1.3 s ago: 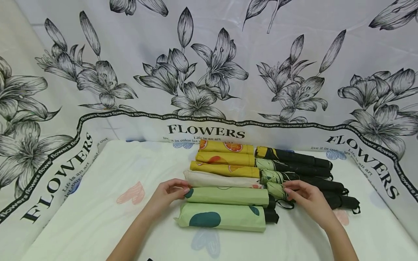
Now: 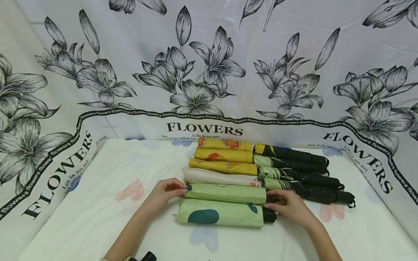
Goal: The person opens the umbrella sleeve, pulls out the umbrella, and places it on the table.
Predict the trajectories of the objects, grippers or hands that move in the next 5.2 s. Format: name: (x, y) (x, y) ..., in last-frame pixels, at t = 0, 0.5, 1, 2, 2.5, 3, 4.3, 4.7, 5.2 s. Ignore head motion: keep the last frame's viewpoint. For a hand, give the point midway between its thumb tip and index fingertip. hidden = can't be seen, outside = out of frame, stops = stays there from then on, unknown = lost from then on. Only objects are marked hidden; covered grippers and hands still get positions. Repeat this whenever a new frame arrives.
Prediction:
black folded umbrella with yellow pattern: (270, 197) (275, 200) (285, 201) (302, 202) (312, 206) stops
left hand: (181, 192) (180, 192) (179, 191) (179, 191) (178, 191) (179, 192) (177, 197) (180, 203) (177, 211)
right hand: (262, 202) (271, 202) (290, 202) (329, 208) (342, 211) (345, 213) (291, 197) (276, 206) (270, 212)

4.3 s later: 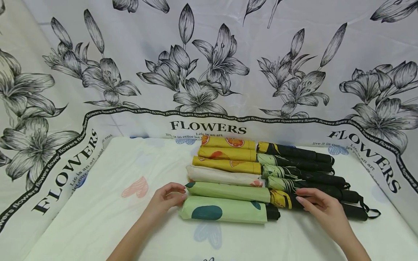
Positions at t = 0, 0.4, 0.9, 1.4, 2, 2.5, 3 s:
black folded umbrella: (273, 212) (273, 212) (272, 212) (273, 213) (276, 215) (284, 219) (292, 219)
left hand: (180, 195) (184, 200) (180, 208) (180, 213) stops
right hand: (295, 196) (280, 205) (274, 210) (268, 217) (267, 218) (285, 221) (307, 221)

